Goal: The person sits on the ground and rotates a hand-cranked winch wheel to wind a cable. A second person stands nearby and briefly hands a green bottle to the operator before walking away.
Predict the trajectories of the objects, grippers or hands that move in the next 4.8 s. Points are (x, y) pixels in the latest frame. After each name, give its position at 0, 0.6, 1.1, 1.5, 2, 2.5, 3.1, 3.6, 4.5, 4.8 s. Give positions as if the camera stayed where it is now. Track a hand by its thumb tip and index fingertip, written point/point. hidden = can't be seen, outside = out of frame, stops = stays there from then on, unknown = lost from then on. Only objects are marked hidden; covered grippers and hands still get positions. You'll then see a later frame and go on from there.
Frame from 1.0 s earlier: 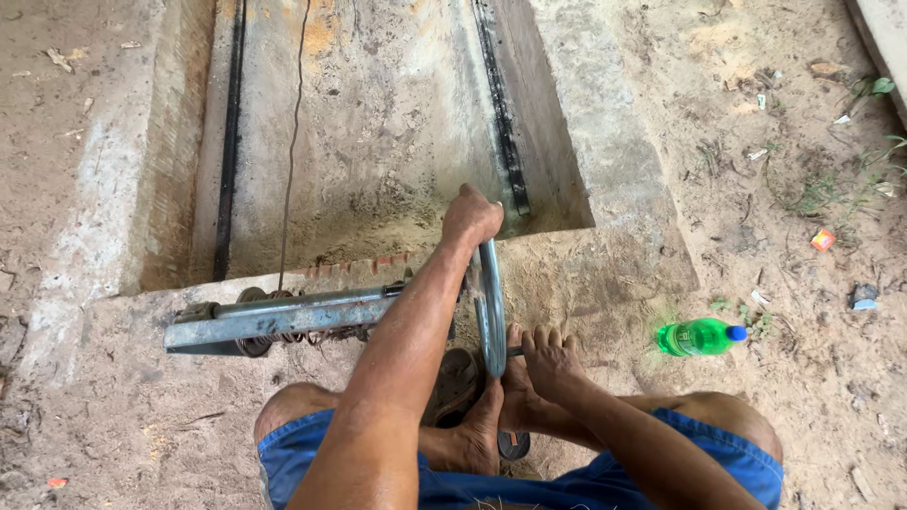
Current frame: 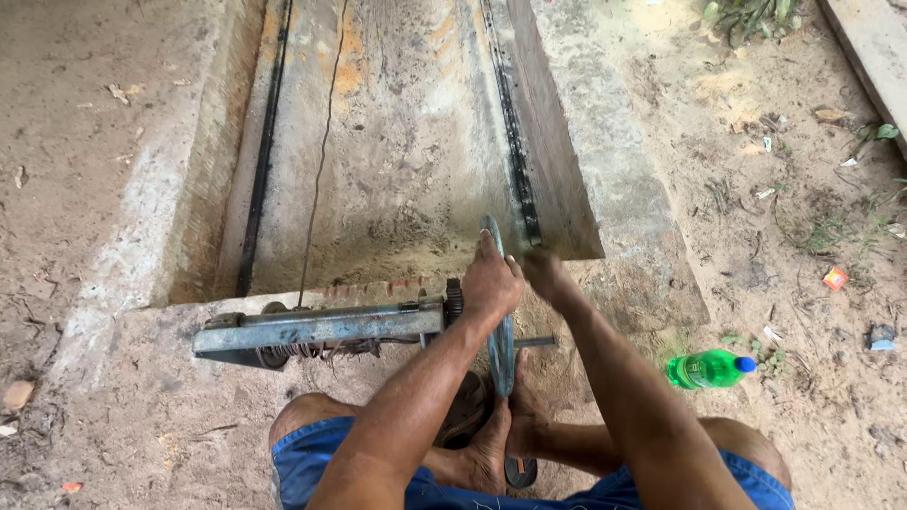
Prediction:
left hand: (508, 256)/(478, 231) (515, 330)/(487, 298) (515, 359)/(487, 323) (510, 384)/(487, 347) (493, 269)/(475, 261) (521, 328)/(488, 301) (484, 321)/(460, 293) (502, 225)/(472, 213) (508, 248)/(476, 221) (518, 325)/(489, 284)
right hand: (523, 262)/(522, 271) (475, 227)/(482, 236) (480, 252)/(494, 244) (490, 285)/(507, 257) (483, 380)/(491, 375) (553, 311)/(558, 277) (537, 358)/(550, 346) (528, 372)/(545, 369) (523, 353)/(527, 351) (522, 310)/(519, 308)

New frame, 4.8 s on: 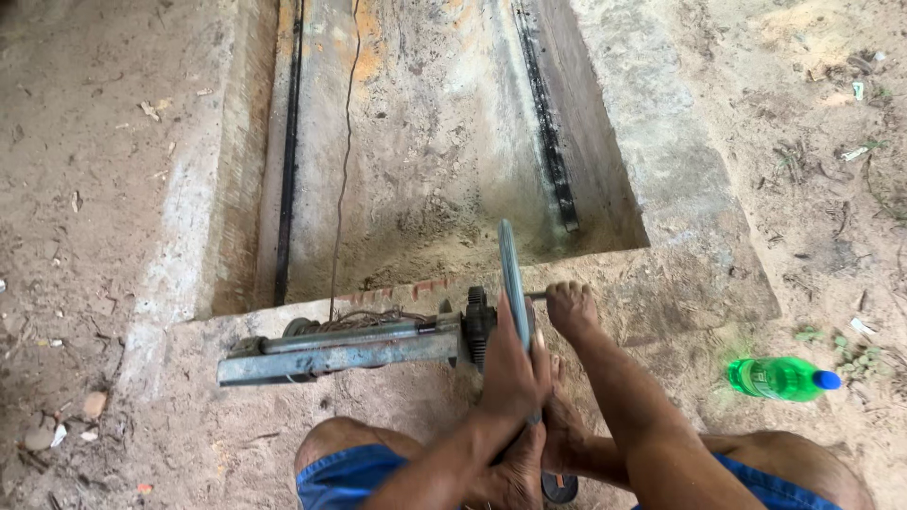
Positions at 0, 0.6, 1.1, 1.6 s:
blue-gray metal winch wheel with crank handle: (517, 317) (528, 307) (514, 304) (531, 293)
left hand: (538, 335)/(503, 292) (529, 408)/(528, 364) (515, 412)/(511, 398) (360, 408)/(335, 381)
right hand: (556, 298)/(554, 295) (553, 232)/(554, 220) (544, 263)/(560, 248) (558, 359)/(572, 354)

